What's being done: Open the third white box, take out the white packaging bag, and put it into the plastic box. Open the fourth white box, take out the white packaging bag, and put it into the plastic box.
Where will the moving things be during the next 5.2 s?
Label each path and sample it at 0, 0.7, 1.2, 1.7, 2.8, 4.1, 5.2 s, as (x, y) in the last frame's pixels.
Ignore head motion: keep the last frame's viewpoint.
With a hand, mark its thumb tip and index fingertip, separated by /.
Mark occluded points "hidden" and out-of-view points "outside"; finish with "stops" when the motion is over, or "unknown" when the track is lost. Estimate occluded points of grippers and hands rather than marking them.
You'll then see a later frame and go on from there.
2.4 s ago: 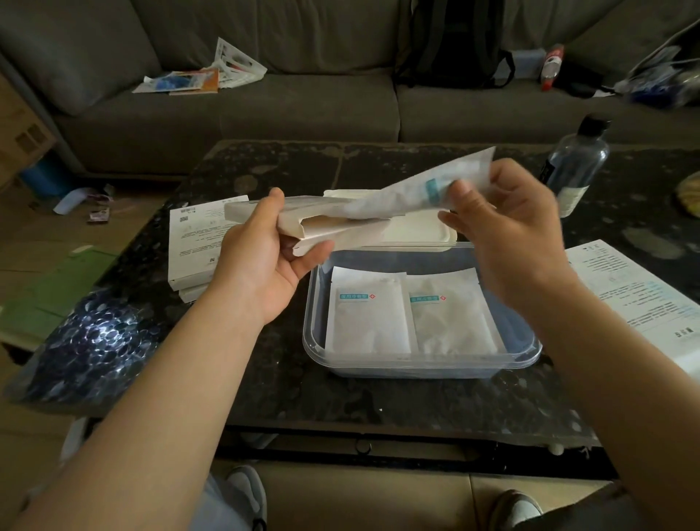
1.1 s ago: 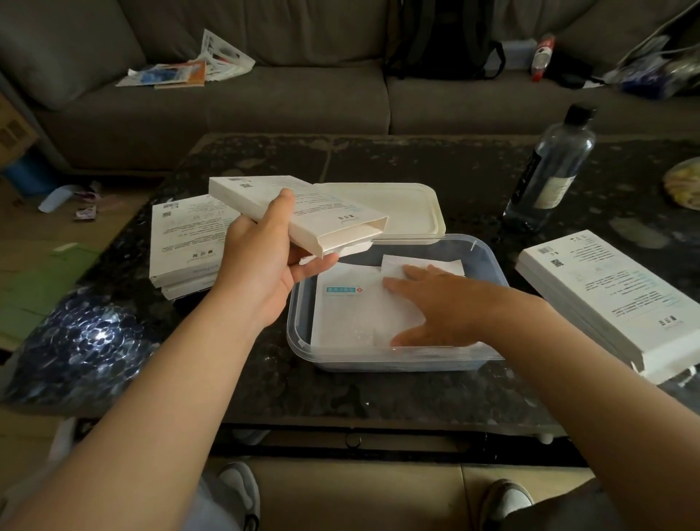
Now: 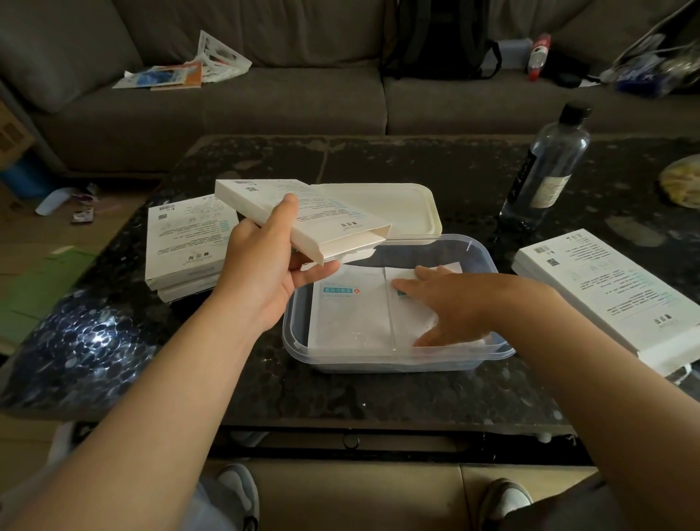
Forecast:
white cardboard box: (304, 216) (325, 220) (475, 227) (673, 256) (655, 294) hidden (625, 281)
white cardboard box: (190, 239) (190, 239) (190, 239) (190, 239) (190, 239) (243, 242) (327, 198)
left hand: (293, 195)/(289, 201) (307, 199)/(313, 206) (427, 200)/(451, 215) (638, 265)/(621, 258) (612, 276)/(580, 280) (138, 248)/(138, 229) (309, 214)/(294, 184)
right hand: (409, 344)/(392, 276) (405, 342)/(393, 278) (583, 217)/(553, 215) outside outside (228, 241)/(229, 240) (356, 196)/(362, 173)

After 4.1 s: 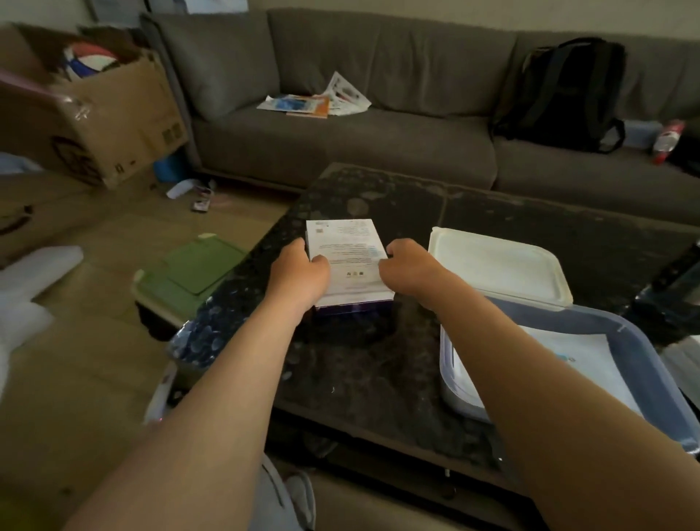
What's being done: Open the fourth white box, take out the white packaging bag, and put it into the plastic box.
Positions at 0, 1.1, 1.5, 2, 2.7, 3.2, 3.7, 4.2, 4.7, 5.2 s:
white cardboard box: (348, 262) (448, 242) (461, 266) (456, 266) (445, 257) (452, 252) (449, 252) (468, 270) (470, 271) (464, 269)
left hand: (316, 257)/(312, 240) (496, 266)/(478, 235) (539, 289)/(517, 258) (530, 288)/(505, 257) (508, 270)/(486, 247) (512, 274)/(495, 248) (510, 275)/(502, 244) (523, 270)/(524, 265) (519, 272)/(517, 265) (510, 270)/(504, 261)
right hand: (382, 266)/(380, 266) (539, 259)/(547, 239) (563, 314)/(548, 298) (553, 308)/(548, 308) (565, 315)/(567, 318) (559, 281)/(571, 288) (561, 304)/(560, 278) (562, 299)/(586, 269) (633, 267)/(607, 261) (624, 264)/(607, 266)

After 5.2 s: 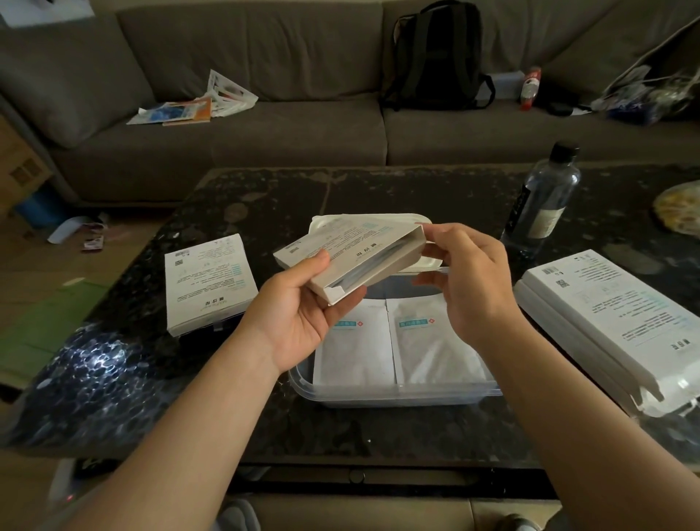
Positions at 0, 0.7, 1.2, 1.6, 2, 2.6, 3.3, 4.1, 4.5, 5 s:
white cardboard box: (350, 252) (325, 243) (329, 246) (342, 250) (338, 255) (329, 256) (321, 257) (337, 263) (324, 261) (313, 259)
white sachet with teal label: hidden hidden hidden hidden hidden hidden hidden hidden (349, 270) (412, 210)
left hand: (330, 254)/(341, 242) (317, 244)/(317, 232) (324, 249)/(325, 243) (315, 241)/(330, 240) (319, 241)/(332, 240) (317, 242)/(324, 237) (313, 242)/(325, 239) (311, 243)/(323, 248) (311, 241)/(325, 242) (303, 243)/(315, 241)
right hand: (433, 223)/(407, 230) (347, 284)/(340, 288) (334, 284)/(338, 292) (391, 251)/(387, 215) (390, 259)/(384, 237) (376, 284)/(352, 246) (372, 276)/(382, 272) (392, 241)/(393, 233) (375, 262)/(370, 238) (444, 193)/(449, 193)

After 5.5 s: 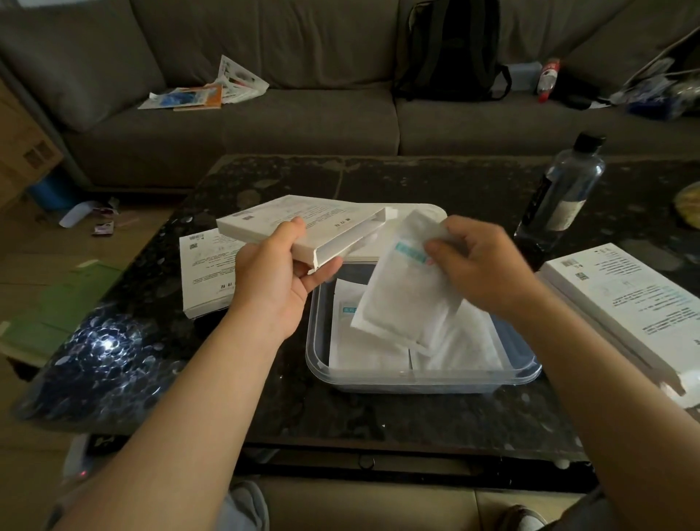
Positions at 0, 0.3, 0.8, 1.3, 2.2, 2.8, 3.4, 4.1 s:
white cardboard box: (306, 224) (308, 226) (310, 226) (313, 227) (348, 239) (340, 242) (334, 239) (314, 237)
white sachet with teal label: (410, 285) (376, 314) (372, 325) stops
white sachet with teal label: hidden hidden hidden hidden hidden hidden (385, 242) (447, 262)
left hand: (302, 219)/(295, 215) (306, 219)/(296, 218) (309, 219)/(298, 218) (313, 220)/(302, 220) (317, 220)/(331, 227) (329, 231)/(337, 226) (329, 232)/(324, 223) (318, 231)/(305, 226)
right hand: (426, 241)/(429, 255) (375, 280)/(375, 277) (358, 347)/(356, 295) (354, 360)/(346, 303) (377, 248)/(372, 220) (366, 266)/(356, 242) (409, 236)/(420, 232) (477, 206)/(474, 213)

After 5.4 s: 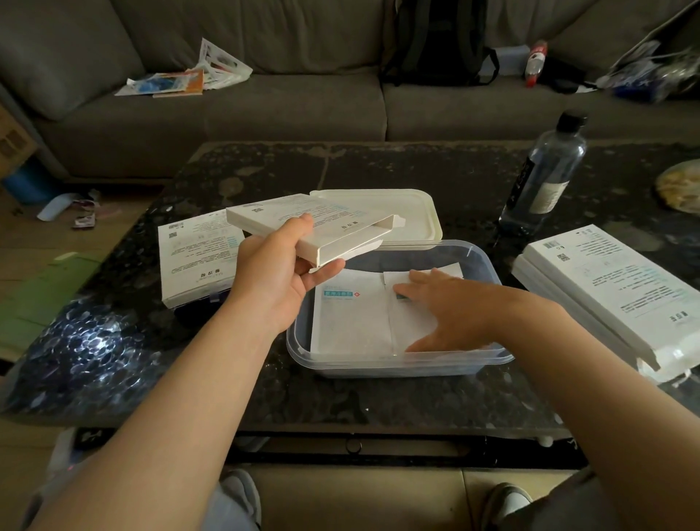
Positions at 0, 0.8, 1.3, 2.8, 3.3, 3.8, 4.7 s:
white cardboard box: (313, 223) (318, 223) (341, 235) (273, 217) (272, 215) (260, 213) (269, 215)
white sachet with teal label: (427, 307) (419, 330) stops
white sachet with teal label: hidden hidden hidden (403, 225) (365, 299) (355, 304) (351, 308)
left hand: (311, 215)/(301, 210) (308, 211)/(311, 210) (313, 208)/(329, 211) (289, 210)/(274, 203) (281, 211)/(264, 205) (273, 206)/(249, 204) (280, 208)/(257, 205)
right hand: (401, 349)/(392, 280) (389, 329)/(395, 272) (379, 254)/(370, 212) (447, 184)/(447, 192) (371, 254)/(372, 245) (345, 304)/(350, 243) (333, 337)/(332, 279)

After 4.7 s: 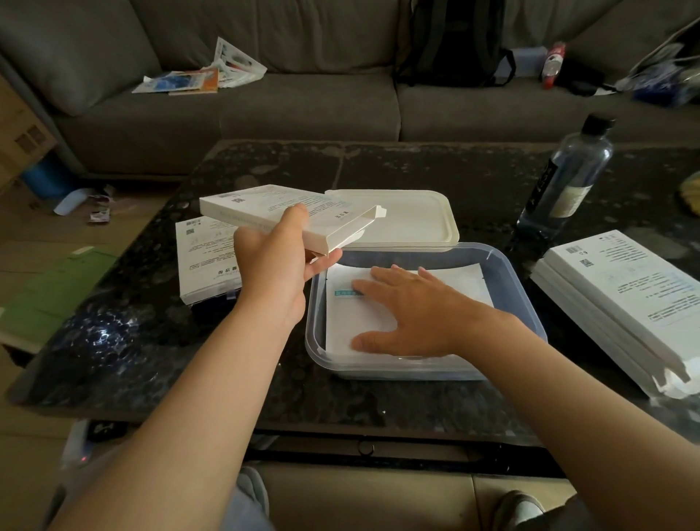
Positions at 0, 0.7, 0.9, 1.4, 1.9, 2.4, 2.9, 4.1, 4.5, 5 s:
white cardboard box: (290, 214) (293, 214) (299, 213) (344, 232) (340, 236) (328, 225) (305, 215) (305, 213) (310, 214) (312, 216)
white sachet with teal label: hidden hidden hidden hidden hidden (411, 218) (463, 239) (442, 308) (451, 307) (452, 309)
left hand: (301, 207)/(278, 204) (306, 207)/(283, 203) (309, 208)/(290, 204) (320, 207)/(331, 212) (329, 210)/(343, 216) (330, 224)/(319, 214) (316, 217)/(298, 203) (318, 215)/(295, 201) (322, 216)/(299, 203) (323, 216)/(301, 203)
right hand: (351, 338)/(350, 280) (343, 346)/(339, 285) (342, 344)/(341, 286) (367, 262)/(361, 228) (368, 249)/(364, 235) (430, 202)/(430, 202) (506, 172)/(500, 181) (400, 341)/(407, 282) (407, 343)/(421, 281) (411, 347)/(420, 281)

